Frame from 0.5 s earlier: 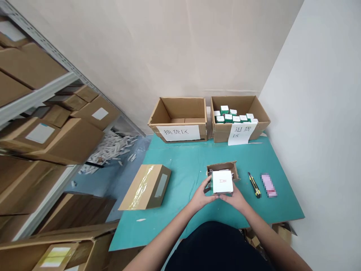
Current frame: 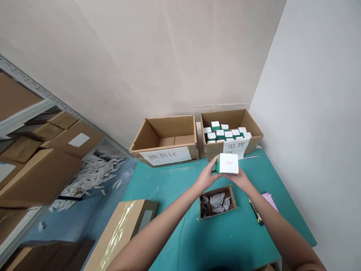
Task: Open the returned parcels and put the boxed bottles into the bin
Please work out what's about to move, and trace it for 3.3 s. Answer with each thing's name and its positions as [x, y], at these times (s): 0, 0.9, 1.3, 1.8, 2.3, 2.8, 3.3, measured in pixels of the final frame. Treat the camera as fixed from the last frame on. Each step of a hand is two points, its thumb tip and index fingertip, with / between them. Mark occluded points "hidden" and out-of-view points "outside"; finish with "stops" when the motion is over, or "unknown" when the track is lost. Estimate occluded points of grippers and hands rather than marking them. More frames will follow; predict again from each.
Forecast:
white and green bottle box: [228, 164] [236, 118] [232, 122] [230, 127] stops
left hand: [223, 175]/[219, 154] [236, 125]/[236, 115] [232, 122]/[232, 121] [230, 129]/[230, 129] [227, 132]/[229, 132] [227, 131]/[230, 131] [216, 141]/[219, 139]

